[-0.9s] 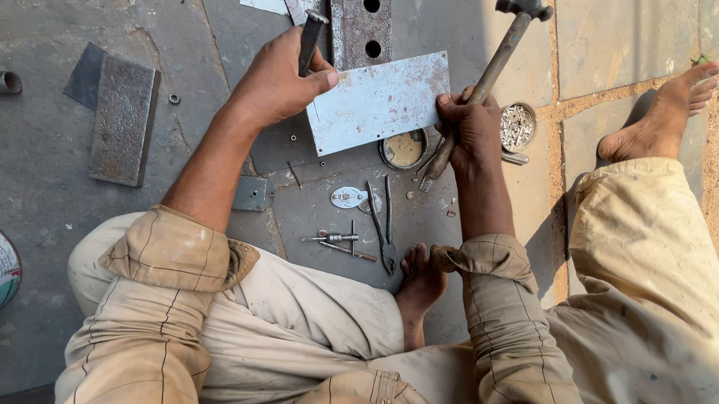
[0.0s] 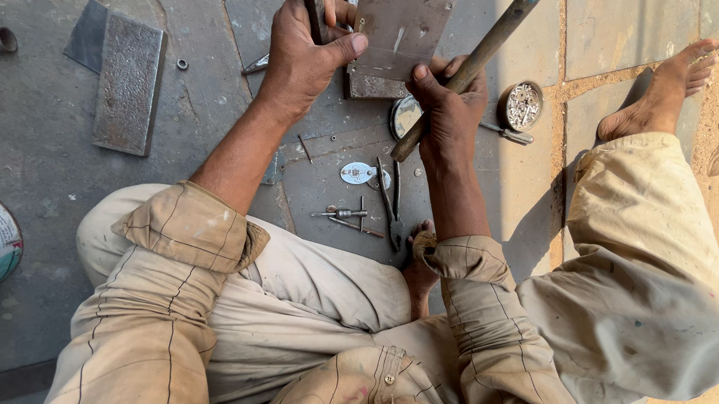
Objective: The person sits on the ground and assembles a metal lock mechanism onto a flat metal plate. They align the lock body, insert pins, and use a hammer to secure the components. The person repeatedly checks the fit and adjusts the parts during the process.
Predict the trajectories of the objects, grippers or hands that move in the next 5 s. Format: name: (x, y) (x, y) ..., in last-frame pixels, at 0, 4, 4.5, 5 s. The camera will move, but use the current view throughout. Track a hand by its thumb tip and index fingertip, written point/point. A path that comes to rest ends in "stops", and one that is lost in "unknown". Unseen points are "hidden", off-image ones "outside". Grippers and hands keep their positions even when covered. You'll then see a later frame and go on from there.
rectangular metal plate: (399, 34) hidden hidden (405, 66)
wooden-handled hammer: (477, 62) (486, 186) (463, 173) (519, 109)
dark steel chisel: (318, 19) hidden hidden (379, 42)
right hand: (421, 67)/(449, 69) (448, 233)/(453, 245) (430, 222)/(434, 219) (456, 176)/(458, 165)

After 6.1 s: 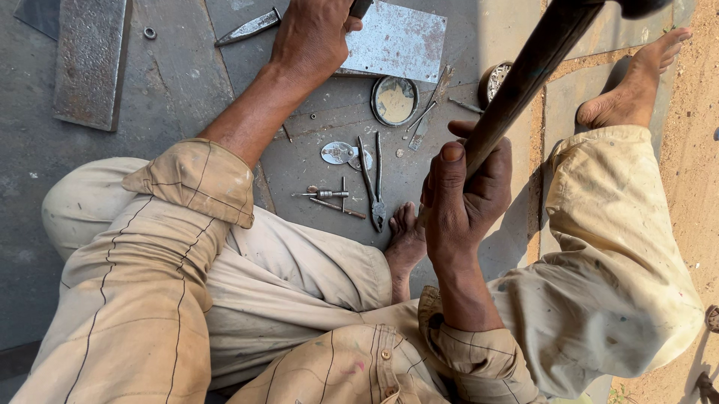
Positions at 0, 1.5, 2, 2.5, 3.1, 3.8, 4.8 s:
wooden-handled hammer: (522, 84) (562, 110) (412, 75) (455, 189) (598, 220) (310, 205) (355, 242)
dark steel chisel: (359, 8) (361, 6) (368, 2) outside outside outside outside
left hand: (353, 19)/(358, 2) (354, 18)/outside (357, 14)/outside (346, 1)/(331, 0) outside outside outside
right hand: (455, 152)/(453, 133) (495, 173)/(483, 157) (395, 130)/(412, 139) (395, 207)/(397, 245) (533, 230)/(506, 286) (317, 236)/(319, 241) (498, 250)/(573, 153)

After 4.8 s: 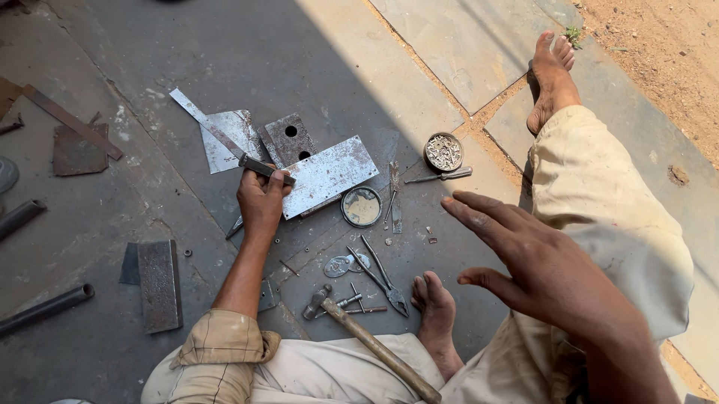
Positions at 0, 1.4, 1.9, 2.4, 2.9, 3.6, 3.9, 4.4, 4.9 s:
dark steel chisel: (264, 169) (262, 170) (262, 171) (254, 170) (247, 180) (251, 176) (251, 176) (245, 175) (253, 168)
left hand: (280, 169)/(275, 168) (278, 172)/(273, 169) (276, 171)/(272, 169) (270, 175)/(266, 172) (262, 181)/(256, 176) (267, 180)/(262, 177) (267, 179)/(261, 174) (262, 180)/(257, 175) (269, 176)/(263, 170)
right hand: (450, 288)/(462, 189) (453, 279)/(450, 230) (450, 282)/(449, 236) (455, 286)/(454, 239) (428, 293)/(420, 293) (431, 282)/(422, 286) (427, 282)/(419, 288) (423, 261)/(419, 257) (440, 241)/(430, 197)

